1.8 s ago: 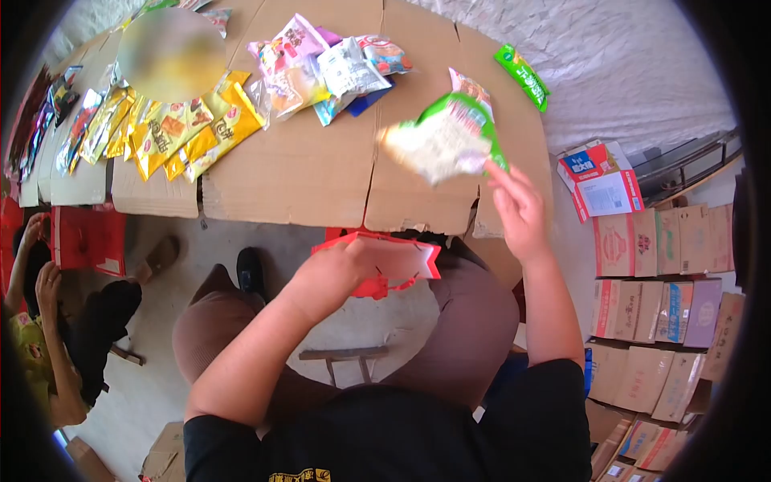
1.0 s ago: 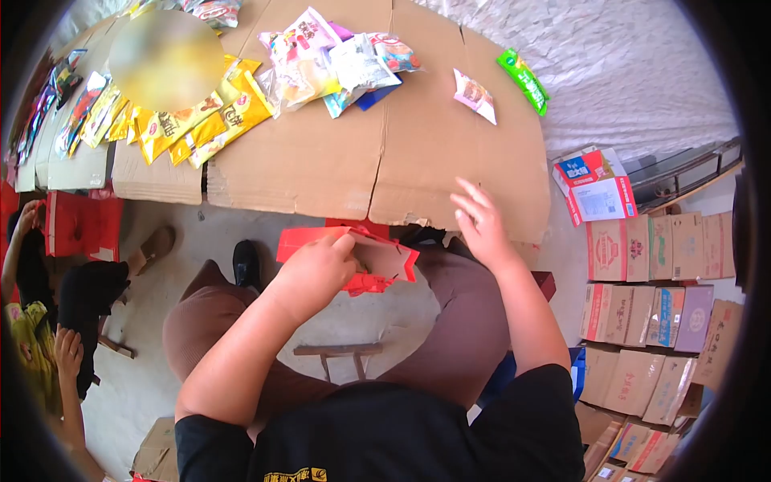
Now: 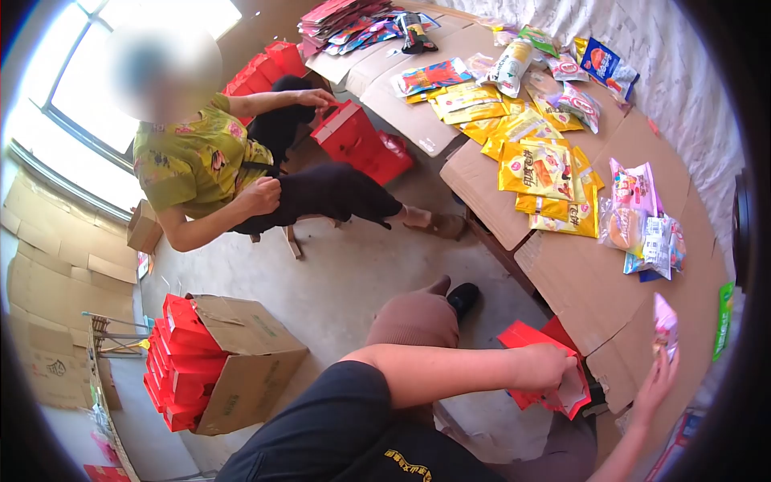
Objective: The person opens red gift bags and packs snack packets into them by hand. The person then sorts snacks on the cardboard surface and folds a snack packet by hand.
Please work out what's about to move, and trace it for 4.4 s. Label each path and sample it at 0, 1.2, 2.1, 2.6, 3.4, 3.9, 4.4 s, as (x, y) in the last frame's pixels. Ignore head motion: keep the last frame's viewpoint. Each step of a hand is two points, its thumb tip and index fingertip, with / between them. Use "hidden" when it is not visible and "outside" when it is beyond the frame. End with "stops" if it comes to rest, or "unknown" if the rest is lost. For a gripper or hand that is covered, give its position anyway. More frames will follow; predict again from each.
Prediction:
red paper gift bag: (546, 371) (527, 359) (530, 356) (531, 356) (549, 368) (551, 365) (554, 365)
small pink snack packet: (665, 325) (580, 369) (565, 375) (561, 377) (551, 372) (555, 367) (559, 367)
left hand: (549, 386)/(547, 376) (542, 365)/(550, 351) (535, 376)/(535, 370) (538, 379)/(537, 373) (542, 373)/(542, 370) (538, 369)/(540, 367) (537, 369)/(539, 366)
right hand: (660, 365)/(665, 348) (583, 402)/(585, 393) (567, 396)/(568, 385) (568, 389)/(568, 376) (554, 375)/(550, 372) (551, 391)/(548, 389) (555, 388)/(550, 379)

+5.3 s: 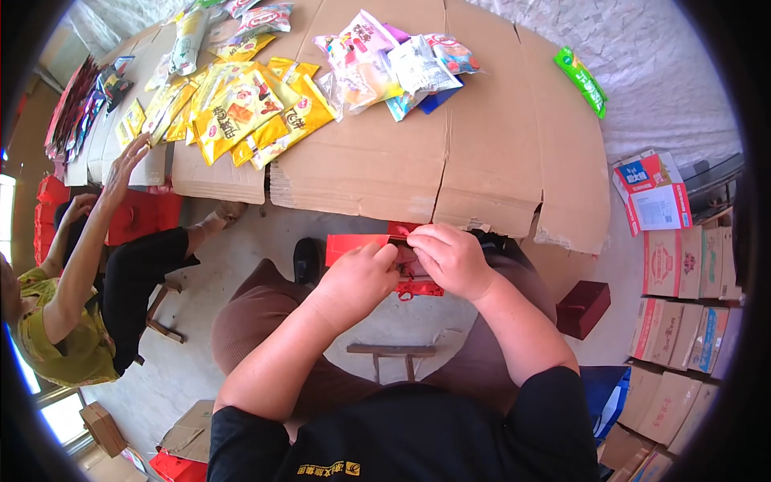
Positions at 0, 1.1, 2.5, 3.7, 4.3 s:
red paper gift bag: (388, 263) (370, 265) (417, 271) stops
clear pink and yellow pastry packet: (361, 84) (361, 84) (361, 84) (416, 278) (424, 280)
left hand: (383, 286)/(380, 284) (369, 288)/(373, 284) (394, 287)/(392, 284) (399, 289)/(394, 284) (391, 288)/(391, 282)
right hand: (420, 251)/(416, 241) (387, 106)/(377, 88) (460, 269)/(450, 262) (434, 292)/(424, 284) (464, 198)/(457, 176)

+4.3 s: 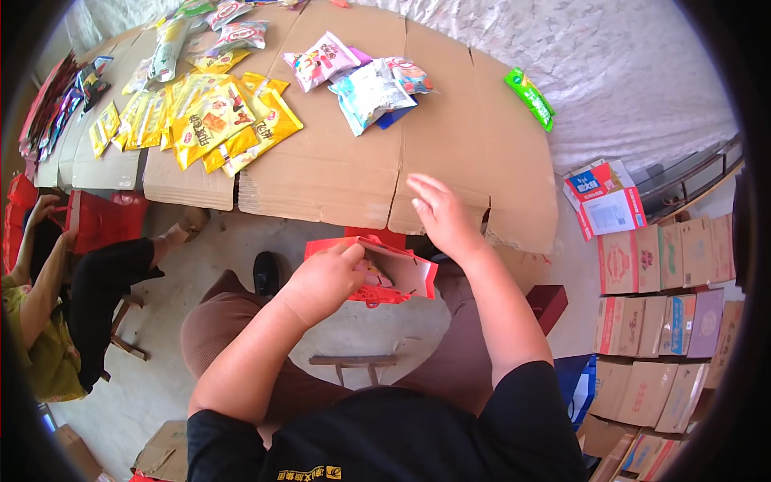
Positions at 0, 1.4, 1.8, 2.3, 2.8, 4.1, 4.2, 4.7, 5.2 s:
red paper gift bag: (378, 270) (398, 280) (388, 278) (387, 281) (397, 279) (378, 286) (381, 286) (392, 285) (391, 282)
clear pink and yellow pastry packet: (371, 272) (371, 272) (371, 272) (371, 272) (371, 272) (375, 292) (381, 293) (408, 279) (408, 279)
red, blue and white snack packet: (410, 76) (417, 271) (394, 265) (388, 267) (393, 274) stops
left hand: (353, 285)/(353, 279) (364, 286)/(362, 283) (364, 284)/(362, 283) (369, 279)/(370, 268) (360, 291)/(358, 288) (345, 307)/(344, 287) (344, 307)/(341, 286) (358, 315)/(369, 284) (358, 314)/(368, 285)
right hand: (417, 201)/(410, 183) (449, 288)/(447, 281) (412, 283)/(407, 271) (401, 282)/(392, 272) (411, 300)/(416, 299) (384, 297)/(383, 297) (410, 319)/(410, 318) (426, 315)/(427, 313) (404, 293)/(398, 282)

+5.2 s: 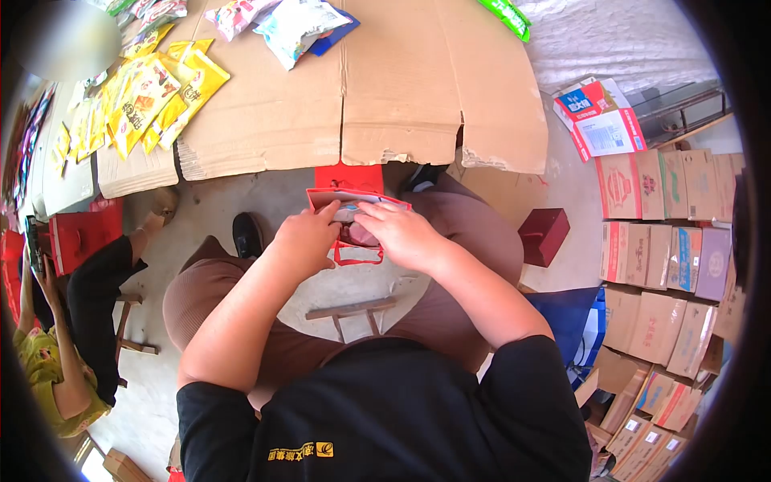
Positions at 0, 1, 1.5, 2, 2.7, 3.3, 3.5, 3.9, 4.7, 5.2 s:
red paper gift bag: (357, 223) (345, 216) (364, 205) (387, 197) (375, 198) (370, 199) (368, 200) (373, 201) (383, 194) (382, 189)
red, blue and white snack packet: (349, 214) (358, 195) (358, 195) (358, 195) (358, 195) (358, 195) (358, 195) (358, 195) (358, 195) hidden
left hand: (326, 264)/(333, 230) (312, 238)/(309, 228) (328, 220)/(334, 207) (354, 212)/(362, 190) (368, 223)/(375, 209) (353, 226)/(359, 214) (355, 226)/(361, 213) (372, 228)/(386, 189) (403, 190)/(397, 155) (417, 205)/(413, 160)
right hand: (372, 233)/(364, 222) (375, 241)/(377, 220) (392, 215)/(392, 200) (413, 185)/(417, 171) (406, 167)/(410, 155) (405, 156)/(408, 152) (401, 160)/(404, 156) (402, 167)/(398, 163) (424, 156)/(417, 151) (419, 160)/(416, 151)

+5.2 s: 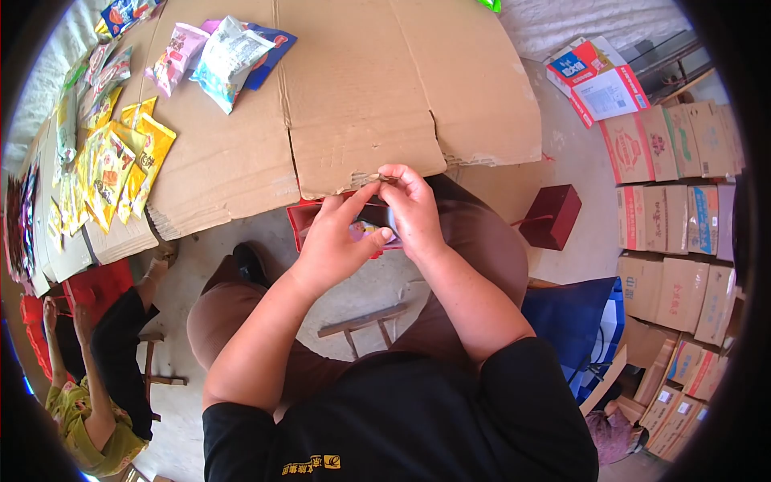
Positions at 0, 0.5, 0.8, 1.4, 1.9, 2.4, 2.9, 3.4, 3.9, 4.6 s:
red paper gift bag: (345, 224) (345, 224) (345, 225) (342, 224) (322, 228) (304, 244) stops
left hand: (385, 236)/(373, 186) (387, 232)/(363, 171) (387, 230)/(365, 177) (386, 236)/(373, 182) (383, 237)/(364, 179) (373, 244)/(357, 180) (370, 244)/(354, 186) (368, 236)/(356, 184) stops
right hand: (383, 182)/(379, 172) (381, 180)/(379, 172) (380, 175)/(377, 171) (386, 171)/(378, 169) (381, 176)/(375, 172) (384, 170)/(385, 160) (384, 169)/(384, 155) stops

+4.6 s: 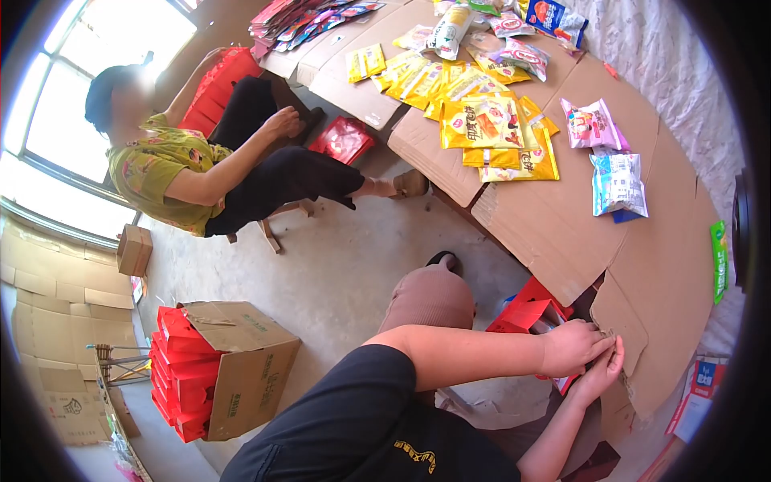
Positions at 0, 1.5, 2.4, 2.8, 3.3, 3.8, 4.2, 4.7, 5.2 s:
red paper gift bag: (534, 325) (539, 340) (537, 333) (535, 331) (534, 331) (532, 324) (529, 323) (518, 354) (347, 394)
left hand: (579, 370)/(605, 342) (530, 349)/(544, 338) (537, 363)/(549, 352) (541, 364)/(552, 353) (552, 367)/(564, 351) (551, 368)/(579, 349) (547, 361)/(571, 346) (525, 371)/(530, 359) (320, 372)/(314, 362)
right hand: (613, 345)/(617, 335) (617, 339)/(621, 329) (618, 341)/(619, 332) (605, 342)/(614, 329) (593, 347)/(610, 327) (554, 357)/(570, 334) (549, 353)/(563, 330) (589, 340)/(586, 323) (620, 347)/(612, 334)

